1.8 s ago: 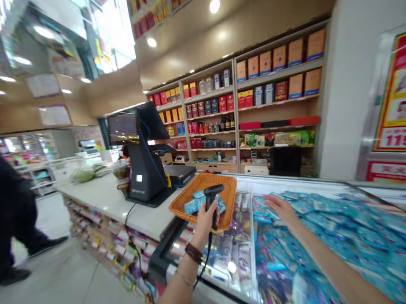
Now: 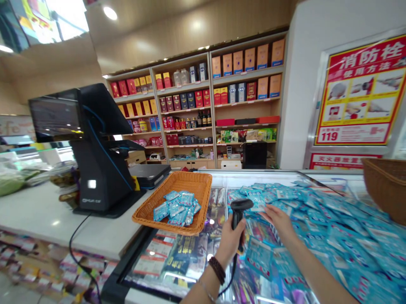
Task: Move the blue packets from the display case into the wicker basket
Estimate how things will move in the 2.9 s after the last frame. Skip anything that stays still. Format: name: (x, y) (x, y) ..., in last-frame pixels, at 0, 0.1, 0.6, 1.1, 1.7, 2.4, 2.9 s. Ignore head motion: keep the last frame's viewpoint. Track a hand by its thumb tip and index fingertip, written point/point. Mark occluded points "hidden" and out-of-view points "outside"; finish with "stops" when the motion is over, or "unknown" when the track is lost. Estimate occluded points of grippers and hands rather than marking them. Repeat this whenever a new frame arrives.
black handheld barcode scanner: (238, 215) (239, 215) (240, 216) (241, 217) (190, 198) (185, 202) (231, 203)
small blue packet: (258, 205) (257, 205) (254, 201) (255, 202) (216, 189) hidden hidden
small blue packet: hidden hidden hidden hidden hidden (260, 254) (258, 217)
left hand: (248, 215)/(241, 224) (247, 216)/(241, 224) (251, 218)/(241, 224) (251, 218)/(243, 225) (200, 194)/(194, 205) (196, 199)/(190, 211) (243, 200)/(234, 212)
right hand: (259, 205)/(264, 206) (258, 205)/(263, 205) (257, 205)/(261, 204) (258, 205)/(261, 203) (218, 189)/(222, 189) (234, 198)/(235, 197) (255, 227)/(253, 214)

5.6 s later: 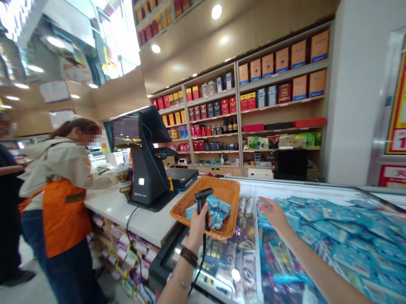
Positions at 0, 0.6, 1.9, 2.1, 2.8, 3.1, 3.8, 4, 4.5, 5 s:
black handheld barcode scanner: (202, 203) (263, 216) (270, 225) (270, 225) (223, 203) (197, 205) (199, 205) (222, 202) (265, 215) (270, 224)
small blue packet: hidden (289, 221) (289, 221) (290, 222) (241, 208) (222, 203) hidden hidden hidden hidden
small blue packet: hidden hidden hidden hidden hidden hidden hidden (306, 233) (308, 232) (296, 225)
left hand: (213, 199)/(207, 212) (276, 216)/(267, 226) (281, 226)/(273, 234) (282, 226)/(273, 234) (233, 201)/(227, 211) (205, 202)/(200, 215) (208, 204)/(203, 216) (232, 202)/(225, 213) (278, 216)/(269, 227) (281, 225)/(273, 234)
right hand: (256, 202)/(256, 201) (290, 224)/(298, 226) (295, 225)/(302, 232) (295, 225)/(302, 232) unknown

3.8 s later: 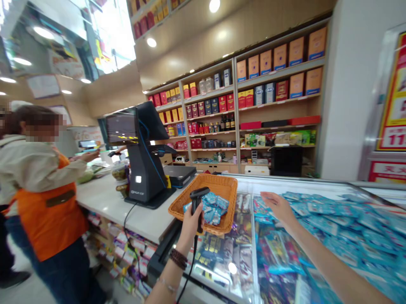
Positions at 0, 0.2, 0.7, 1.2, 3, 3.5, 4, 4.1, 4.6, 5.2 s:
black handheld barcode scanner: (197, 202) (220, 198) (262, 210) (266, 219) (233, 201) (186, 200) (196, 201) (205, 201) (249, 205) (269, 221)
small blue packet: hidden (300, 227) (302, 226) (291, 219) (276, 199) (217, 192) hidden hidden hidden hidden
small blue packet: hidden hidden hidden hidden hidden hidden hidden hidden (313, 250) (300, 219)
left hand: (206, 200)/(201, 213) (230, 198)/(222, 209) (274, 211)/(266, 221) (277, 219)/(269, 229) (241, 200)/(235, 209) (195, 193)/(189, 206) (205, 197)/(199, 210) (214, 197)/(208, 209) (261, 204)/(253, 215) (283, 224)/(271, 231)
right hand: (258, 195)/(260, 197) (304, 208)/(305, 206) (305, 227)/(303, 230) (295, 215)/(293, 215) (279, 202)/(285, 202) (219, 191)/(224, 190) (252, 196)/(252, 195) (267, 197)/(269, 197) (310, 251)/(310, 233) (307, 214)/(308, 213)

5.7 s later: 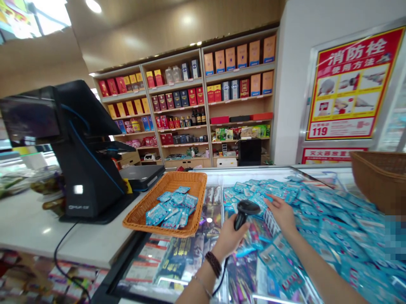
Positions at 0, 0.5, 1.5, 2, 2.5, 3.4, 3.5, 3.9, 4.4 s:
black handheld barcode scanner: (243, 215) (243, 217) (227, 204) (174, 200) (162, 206) (230, 209) (231, 207) (225, 209) (230, 209)
small blue packet: (259, 203) (259, 204) (223, 193) (207, 189) hidden hidden hidden hidden hidden
small blue packet: hidden hidden hidden hidden hidden (249, 218) (246, 212) (247, 209) (256, 197)
left hand: (255, 222)/(244, 224) (255, 224)/(243, 226) (238, 205)/(228, 213) (185, 192)/(178, 205) (174, 198)/(167, 214) (243, 208)/(232, 217) (244, 207)/(233, 217) (235, 207)/(230, 217) (239, 211)/(234, 219)

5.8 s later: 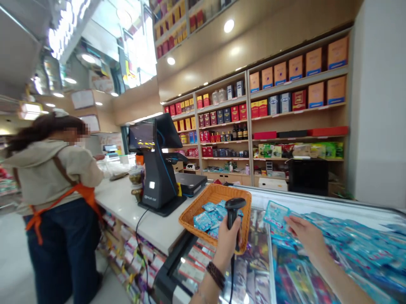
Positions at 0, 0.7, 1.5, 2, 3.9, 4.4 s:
black handheld barcode scanner: (233, 214) (201, 220) (296, 239) (300, 246) (192, 213) (230, 214)
small blue packet: hidden hidden (348, 266) (333, 253) hidden hidden
left hand: (244, 213)/(236, 223) (209, 220)/(204, 234) (315, 244)/(299, 253) (319, 254)/(302, 262) (204, 206)/(195, 220) (242, 216)/(233, 228)
right hand: (281, 215)/(285, 220) (263, 216)/(263, 216) (349, 276)/(346, 259) (336, 245)/(339, 247) (233, 204)/(236, 201) (334, 236)/(336, 233)

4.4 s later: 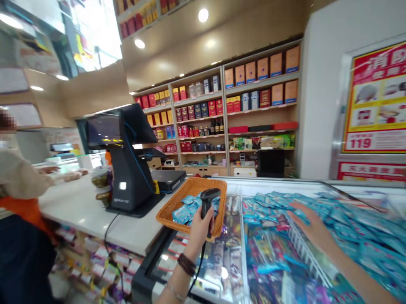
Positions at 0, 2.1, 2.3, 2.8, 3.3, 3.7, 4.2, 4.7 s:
black handheld barcode scanner: (207, 203) (254, 216) (255, 216) (249, 213) (191, 199) (180, 205) (225, 203) (257, 218)
small blue packet: hidden hidden (279, 206) (276, 204) (224, 195) (208, 198) hidden hidden
left hand: (217, 203)/(210, 216) (265, 219)/(257, 228) (266, 220)/(258, 229) (258, 213)/(252, 223) (201, 194)/(195, 207) (191, 198)/(184, 214) (234, 202)/(227, 213) (270, 218)/(259, 228)

